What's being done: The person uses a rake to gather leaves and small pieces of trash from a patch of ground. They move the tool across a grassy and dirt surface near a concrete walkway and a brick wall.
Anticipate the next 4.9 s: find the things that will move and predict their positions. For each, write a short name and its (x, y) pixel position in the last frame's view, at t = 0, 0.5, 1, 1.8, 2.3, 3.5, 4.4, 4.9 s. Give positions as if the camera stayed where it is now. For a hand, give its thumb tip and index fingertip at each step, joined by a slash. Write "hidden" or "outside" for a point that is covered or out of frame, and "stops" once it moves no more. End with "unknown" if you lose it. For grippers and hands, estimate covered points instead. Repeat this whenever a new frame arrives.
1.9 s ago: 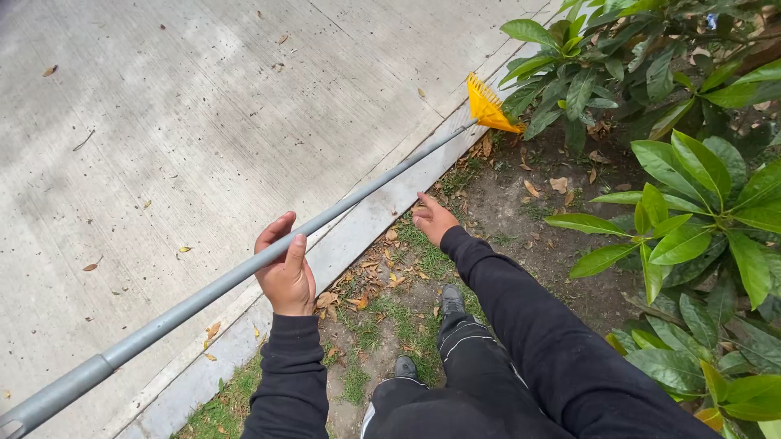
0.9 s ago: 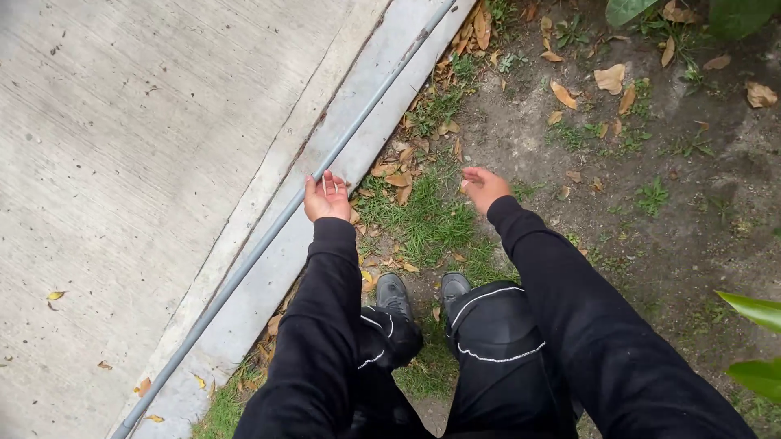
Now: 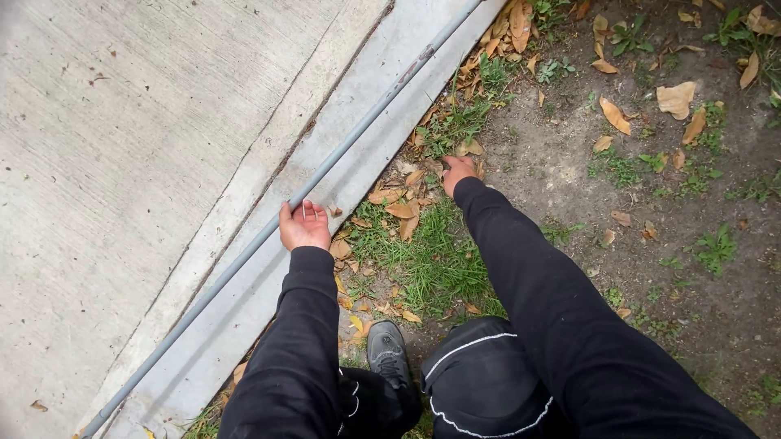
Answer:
yellow rake with gray handle: (322, 171) (301, 171) (250, 205) hidden hidden hidden outside outside
left hand: (283, 204)/(290, 203) (259, 187)/(272, 193) (159, 244)/(185, 224) unknown
right hand: (445, 173)/(442, 158) (435, 152)/(436, 144) (447, 153)/(435, 154) outside outside outside outside outside

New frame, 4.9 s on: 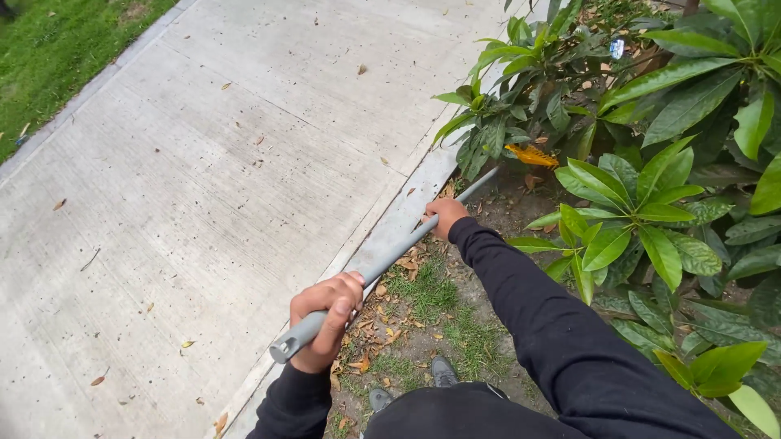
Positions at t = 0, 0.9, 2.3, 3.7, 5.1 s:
yellow rake with gray handle: (427, 226) outside outside outside outside
left hand: (349, 298)/(348, 320) outside outside outside outside
right hand: (423, 221)/(437, 223) (364, 397)/(372, 393) outside (372, 400)/(402, 382) outside

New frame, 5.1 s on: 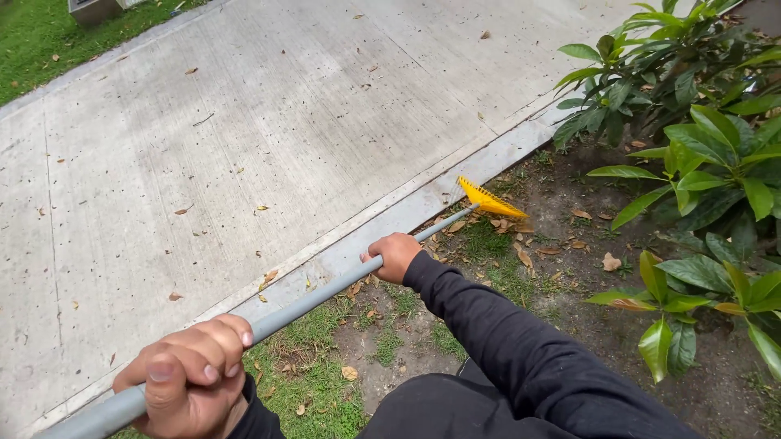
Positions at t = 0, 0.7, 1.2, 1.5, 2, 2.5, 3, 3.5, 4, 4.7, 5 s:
yellow rake with gray handle: (376, 262) (380, 240) (419, 203) (408, 205) (356, 251) (393, 248) (387, 245) (518, 226) (471, 173) (399, 150) (402, 169)
left hand: (155, 365)/(209, 384) (192, 257)/(226, 290) (318, 217)/(331, 246) (296, 219)/(308, 250) (163, 272)/(189, 312) (250, 264)/(263, 294) (176, 229)/(208, 276) (456, 216)/(455, 243) (344, 100)/(353, 144) (269, 63)/(270, 100) (267, 96)/(267, 128)
right hand: (362, 257)/(376, 264) (375, 252)/(379, 247) (404, 210)/(419, 214) (392, 213)/(404, 218) (350, 255)/(364, 260) (400, 254)/(403, 250) (387, 254)/(387, 251) (502, 231)/(513, 241) (457, 194)/(461, 197) (399, 174)/(406, 181) (410, 184)/(416, 196)

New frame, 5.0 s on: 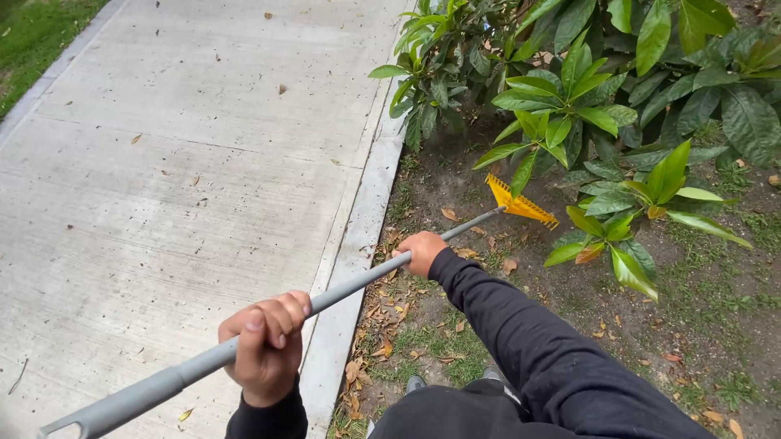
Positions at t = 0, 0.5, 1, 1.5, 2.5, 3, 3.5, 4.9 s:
yellow rake with gray handle: (404, 257) (375, 280) (451, 268) (450, 342) outside (465, 430) outside outside
left hand: (255, 315)/(273, 345) (149, 342)/(183, 380) (323, 333)/(341, 364) outside outside outside outside outside
right hand: (393, 255)/(405, 261) (357, 278)/(376, 285) (429, 268)/(430, 266) (409, 336)/(423, 336) outside (425, 408)/(429, 401) outside (515, 438)/(514, 429)

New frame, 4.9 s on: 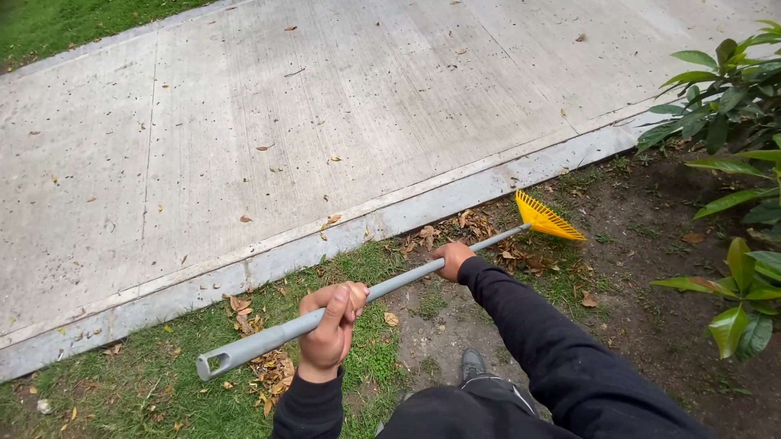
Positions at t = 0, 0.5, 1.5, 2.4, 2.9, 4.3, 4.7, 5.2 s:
yellow rake with gray handle: (437, 263) (331, 311) (313, 368) outside outside outside outside outside
left hand: (332, 289)/(338, 320) (49, 394)/(95, 435) outside outside outside outside outside outside
right hand: (431, 268)/(437, 267) (335, 312)/(338, 308) (317, 363)/(322, 357) outside (304, 409)/(317, 404) outside (305, 418)/(314, 412) outside

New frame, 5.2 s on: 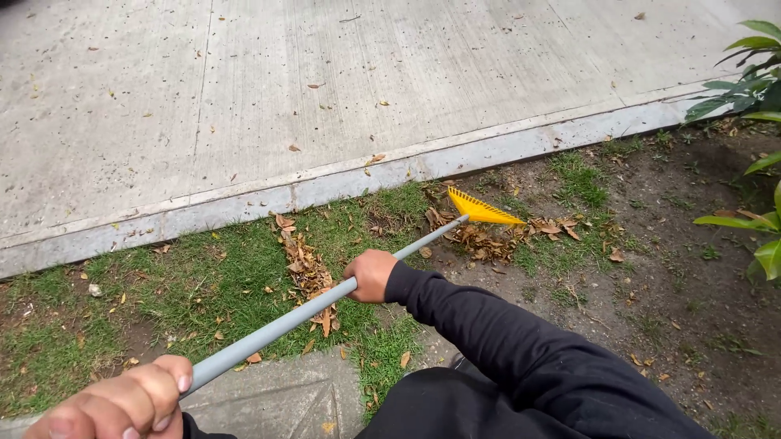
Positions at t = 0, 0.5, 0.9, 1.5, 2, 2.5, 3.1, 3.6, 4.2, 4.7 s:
yellow rake with gray handle: (350, 284) (476, 231) (436, 217) (514, 189) (457, 131) (536, 119) (622, 79) (612, 14) outside outside
left hand: (107, 409)/(115, 436) (386, 265)/(392, 292) (234, 223)/(261, 269) (445, 178)/(434, 199) (294, 19)/(299, 74) (451, 43)/(440, 78) outside/(543, 22) outside outside outside
right hand: (349, 294)/(353, 291) (461, 234)/(468, 235) (418, 232)/(420, 230) (500, 198)/(507, 207) (443, 160)/(445, 160) (516, 154)/(519, 153) (585, 113)/(589, 120) (567, 67)/(574, 69) (687, 46)/(693, 51) (707, 30)/(720, 45)

